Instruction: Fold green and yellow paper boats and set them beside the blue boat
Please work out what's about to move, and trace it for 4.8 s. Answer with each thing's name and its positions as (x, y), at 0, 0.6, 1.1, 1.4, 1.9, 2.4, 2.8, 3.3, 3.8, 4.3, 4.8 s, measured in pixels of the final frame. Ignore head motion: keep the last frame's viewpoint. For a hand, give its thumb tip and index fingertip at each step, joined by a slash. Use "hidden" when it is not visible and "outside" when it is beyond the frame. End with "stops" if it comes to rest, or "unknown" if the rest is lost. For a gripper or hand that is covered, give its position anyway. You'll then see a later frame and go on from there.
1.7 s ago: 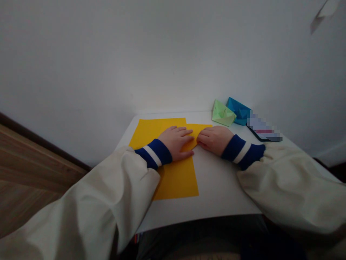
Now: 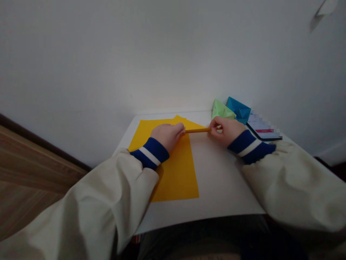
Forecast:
folded yellow paper: (187, 126) (186, 125) (187, 126) (189, 126) (189, 128) (189, 128) (189, 127) (190, 127) (203, 123) (194, 131) (185, 117)
left hand: (186, 130)/(180, 133) (182, 132)/(181, 131) (182, 138)/(185, 137) (185, 138)/(186, 138) (180, 137)/(182, 136) (174, 134)/(175, 132) (184, 133)/(181, 134) (177, 127)/(176, 128) (179, 128)/(180, 129) (187, 135)/(186, 133) (167, 115)/(168, 111)
right hand: (213, 130)/(212, 130) (212, 132)/(212, 132) (204, 136)/(202, 136) (202, 136)/(200, 137) (212, 129)/(209, 130) (217, 126)/(216, 125) (212, 130)/(212, 129) (213, 126)/(214, 118) unknown

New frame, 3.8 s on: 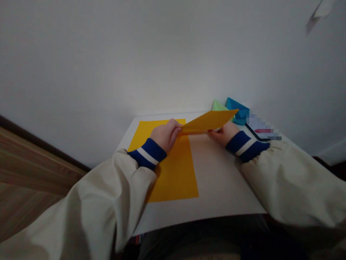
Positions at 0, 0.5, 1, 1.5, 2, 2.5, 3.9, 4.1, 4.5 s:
folded yellow paper: (203, 123) (193, 131) (184, 117) (187, 130) (193, 137) (192, 137) (193, 141) stops
left hand: (179, 128)/(179, 129) (187, 134)/(185, 133) (167, 115)/(168, 111) (170, 122)/(157, 108) (185, 140)/(187, 131) (185, 141)/(185, 131) (191, 158)/(192, 135) (192, 156)/(191, 134) (194, 156)/(191, 133)

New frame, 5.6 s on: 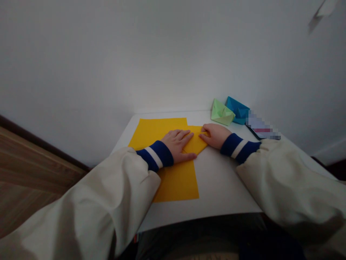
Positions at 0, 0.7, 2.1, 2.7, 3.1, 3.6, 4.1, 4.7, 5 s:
folded yellow paper: (195, 140) (195, 140) (192, 134) stops
left hand: (197, 156)/(192, 134) (197, 155)/(194, 136) (195, 150)/(191, 133) (194, 149)/(190, 132) unknown
right hand: (200, 135)/(203, 135) (200, 135)/(202, 134) (198, 150)/(194, 152) (198, 148)/(195, 149) (197, 150)/(196, 151) (201, 141)/(204, 142) (207, 133)/(211, 136) (206, 133)/(207, 134) (202, 139)/(201, 141)

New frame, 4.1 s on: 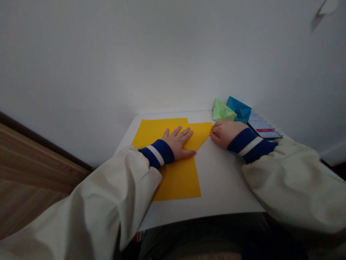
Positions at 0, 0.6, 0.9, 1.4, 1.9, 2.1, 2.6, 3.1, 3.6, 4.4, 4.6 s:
folded yellow paper: (195, 135) (196, 134) (196, 134) (198, 132) (196, 127) (197, 127) (196, 128) (194, 128) stops
right hand: (211, 133)/(215, 136) (210, 133)/(211, 134) (206, 139)/(205, 141) (207, 137)/(206, 137) (203, 137)/(200, 136) (202, 137)/(199, 137) (207, 134)/(204, 134) (214, 130)/(212, 130) (219, 128)/(219, 129) (207, 132)/(206, 133) (204, 136)/(201, 138)

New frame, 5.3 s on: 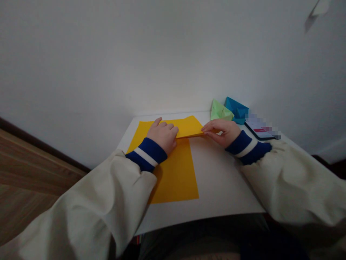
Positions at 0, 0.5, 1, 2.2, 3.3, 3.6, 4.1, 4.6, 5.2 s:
folded yellow paper: (187, 127) (186, 127) (188, 131) (189, 145) (194, 144) stops
left hand: (174, 139)/(174, 138) (172, 138)/(171, 135) (177, 140)/(181, 139) (184, 136)/(186, 134) (187, 148)/(193, 141) (190, 163)/(195, 144) (191, 161)/(194, 146) (193, 159)/(194, 147) (188, 148)/(184, 151)
right hand: (205, 133)/(203, 134) (205, 132)/(203, 133) (201, 143)/(195, 138) (203, 146)/(206, 146) (200, 156)/(203, 153) (201, 158)/(200, 155) (204, 157)/(202, 156) (209, 150)/(201, 148) (218, 146)/(217, 145)

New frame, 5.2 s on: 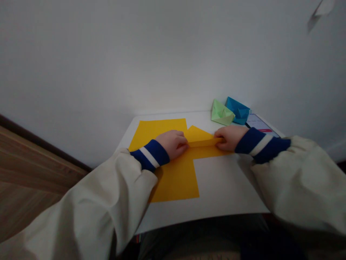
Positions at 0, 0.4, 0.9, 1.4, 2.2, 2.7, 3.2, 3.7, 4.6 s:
left hand: (188, 146)/(184, 149) (186, 145)/(183, 149) (184, 144)/(180, 148) (187, 142)/(184, 145) (185, 145)/(180, 137) (176, 148)/(175, 140) (190, 141)/(185, 134) (187, 143)/(183, 140) (186, 145)/(203, 144)
right hand: (218, 144)/(217, 144) (227, 144)/(227, 143) (224, 140)/(220, 137) (199, 140)/(202, 141) (199, 139)/(201, 139) (201, 141)/(203, 139) (197, 140)/(199, 140) (200, 145)/(202, 139) (201, 141)/(204, 138)

